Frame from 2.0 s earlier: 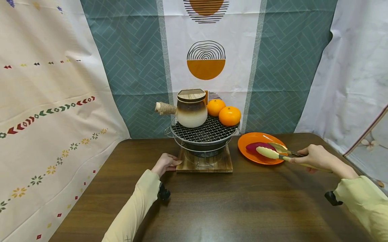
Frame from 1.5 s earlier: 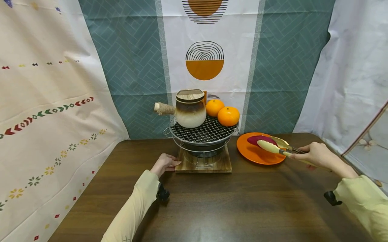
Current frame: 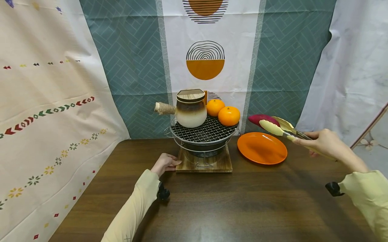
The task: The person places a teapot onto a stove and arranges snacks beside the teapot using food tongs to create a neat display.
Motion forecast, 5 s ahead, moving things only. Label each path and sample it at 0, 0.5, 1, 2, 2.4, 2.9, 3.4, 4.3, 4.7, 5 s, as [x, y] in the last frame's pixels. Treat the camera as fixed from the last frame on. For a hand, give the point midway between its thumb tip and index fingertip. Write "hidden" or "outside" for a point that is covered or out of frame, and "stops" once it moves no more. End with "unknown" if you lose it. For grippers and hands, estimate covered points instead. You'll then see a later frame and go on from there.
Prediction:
purple sweet potato: [264, 121] [264, 113] [261, 107] [246, 102] [237, 102] [226, 107] [216, 114] [209, 125] [207, 127] [206, 128]
yellow food tongs: [295, 134] [296, 130] [294, 123] [284, 119] [277, 119] [268, 122] [260, 127] [251, 132] [248, 133] [247, 134]
right hand: [297, 138] [299, 133] [298, 128] [289, 123] [281, 122] [272, 125] [263, 130] [252, 137] [250, 137] [248, 137]

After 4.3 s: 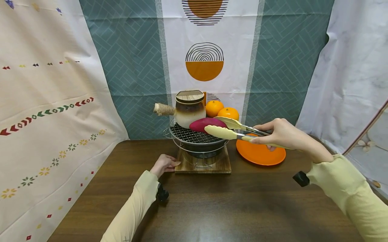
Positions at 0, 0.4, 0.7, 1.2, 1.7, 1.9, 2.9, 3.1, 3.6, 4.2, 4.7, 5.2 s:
yellow food tongs: [250, 133] [247, 134] [246, 134] [245, 134] [244, 134] [244, 134] [245, 132] [246, 131] [249, 128] [254, 127] [263, 124] [273, 121]
right hand: [250, 137] [248, 137] [247, 137] [246, 138] [245, 138] [245, 138] [247, 135] [247, 134] [250, 130] [256, 132] [266, 133] [275, 129]

